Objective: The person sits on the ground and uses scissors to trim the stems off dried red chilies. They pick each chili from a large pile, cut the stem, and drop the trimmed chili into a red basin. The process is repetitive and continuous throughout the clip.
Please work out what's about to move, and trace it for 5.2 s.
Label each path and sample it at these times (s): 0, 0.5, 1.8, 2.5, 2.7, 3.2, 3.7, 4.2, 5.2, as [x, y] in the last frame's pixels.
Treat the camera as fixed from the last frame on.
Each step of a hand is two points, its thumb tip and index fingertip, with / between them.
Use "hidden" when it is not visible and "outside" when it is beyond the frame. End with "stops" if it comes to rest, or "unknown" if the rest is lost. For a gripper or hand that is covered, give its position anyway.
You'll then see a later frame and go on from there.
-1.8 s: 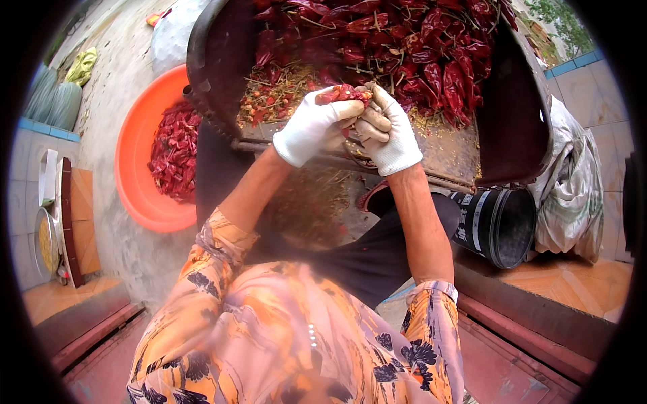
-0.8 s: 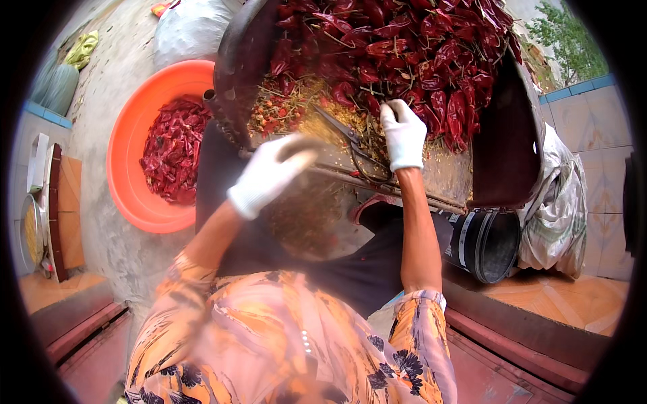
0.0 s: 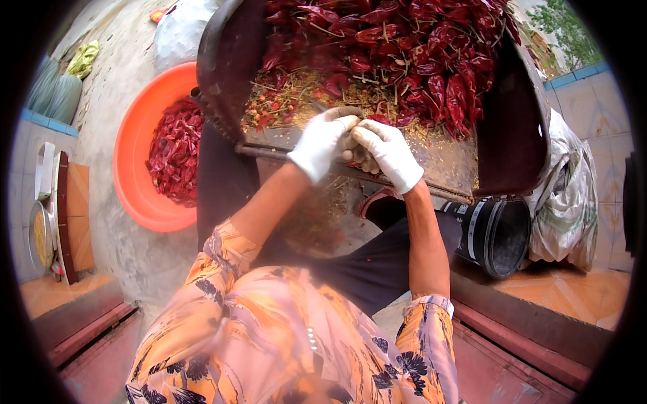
dried red chili: [373, 117] [383, 129] [350, 149] [296, 97] [292, 102] [294, 116] stops
bunch of chili stems and scraps: hidden hidden hidden hidden hidden hidden hidden [399, 107] [394, 122]
left hand: [354, 116]/[359, 112] [384, 136]/[382, 121] [353, 151]/[357, 149] [291, 90]/[303, 80] [292, 89]/[300, 79] [302, 92]/[307, 89] stops
right hand: [357, 133]/[350, 144] [383, 158]/[382, 173] [371, 127]/[380, 172] [384, 132]/[385, 121] [385, 116]/[390, 109] [382, 108]/[396, 91] [386, 97]/[391, 96] [399, 117]/[398, 110] [393, 126]/[390, 110]

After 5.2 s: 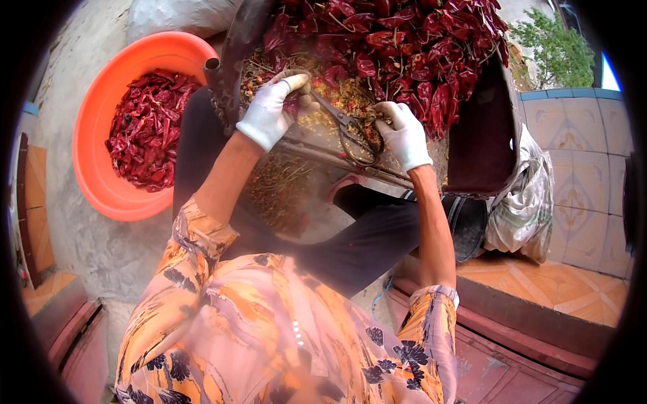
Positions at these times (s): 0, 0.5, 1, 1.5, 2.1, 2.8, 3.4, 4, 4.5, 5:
dried red chili: [293, 103] [341, 133] [322, 158] [321, 194] [297, 171] [290, 175] [296, 129] [299, 100] hidden hidden
dried red chili: hidden hidden hidden hidden hidden hidden [358, 64] [375, 65] [349, 109] [349, 156]
bunch of chili stems and scraps: [382, 118] [377, 140] [346, 175] hidden hidden hidden hidden hidden hidden hidden
left hand: [299, 77]/[306, 74] [355, 139]/[374, 108] [331, 170]/[340, 146] [332, 211]/[334, 198] [304, 183]/[305, 185] [302, 186]/[299, 172] [311, 143]/[313, 133] [323, 105]/[319, 98] [351, 123]/[344, 99] [357, 169]/[355, 160]
right hand: [381, 122]/[380, 107] [383, 140]/[379, 130] [356, 184]/[354, 175] [343, 188]/[333, 208] [346, 197]/[334, 211] [293, 71]/[298, 62] [346, 116]/[344, 117] [369, 81]/[370, 86] [363, 122]/[357, 132] [375, 153]/[369, 189]

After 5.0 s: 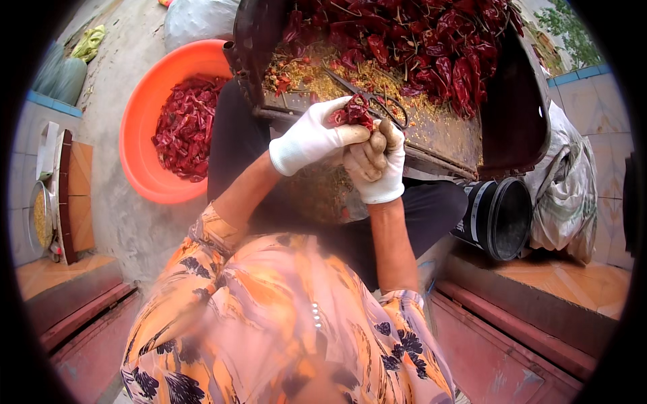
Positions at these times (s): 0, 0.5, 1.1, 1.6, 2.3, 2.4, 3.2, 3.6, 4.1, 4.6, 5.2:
metal scissors: [370, 99] [370, 99] [394, 100] [368, 164] [362, 173] [362, 172] [358, 176] [353, 186] [346, 195] [433, 144] [444, 122]
dried red chili: [354, 112] [319, 119] [319, 118] [320, 130] [319, 132] [319, 130] [331, 152] [332, 166] [330, 174] hidden hidden
left hand: [369, 131]/[370, 125] [317, 121]/[326, 118] [321, 126]/[326, 116] [322, 139]/[330, 128] [321, 138]/[324, 132] [322, 139]/[325, 133] [338, 158]/[344, 154] [337, 171]/[344, 168] [334, 180]/[337, 183] [175, 117]/[156, 95] [306, 136]/[313, 131]
right hand: [390, 118]/[386, 153] [356, 166]/[355, 151] [395, 134]/[401, 102] [378, 193]/[383, 160] [372, 197]/[377, 168] [369, 199]/[374, 169] [362, 201]/[373, 173] [353, 208]/[366, 180] [347, 213]/[359, 193] [424, 159]/[437, 144] [389, 89]/[394, 87]

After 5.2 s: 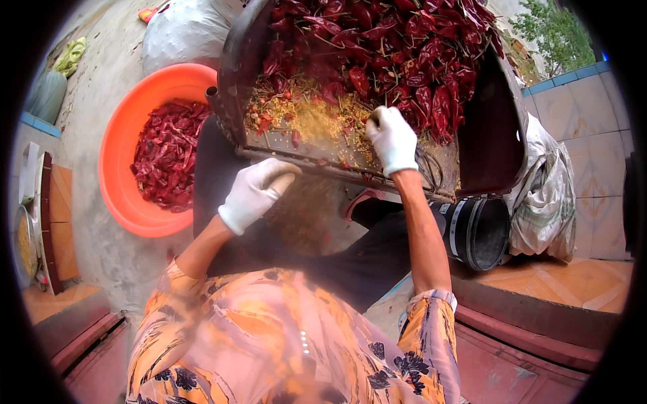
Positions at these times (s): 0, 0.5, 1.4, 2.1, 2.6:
dried red chili: [333, 91] [331, 83] [344, 81] [349, 92] [348, 94]
left hand: [290, 176]/[296, 170] [332, 94]/[326, 84] [341, 84]/[345, 73] [346, 81]/[354, 87] [353, 85]/[360, 91]
right hand: [369, 121]/[374, 119] [366, 120]/[367, 117] [349, 91]/[347, 89] [371, 86]/[369, 84] [369, 92]/[367, 85]

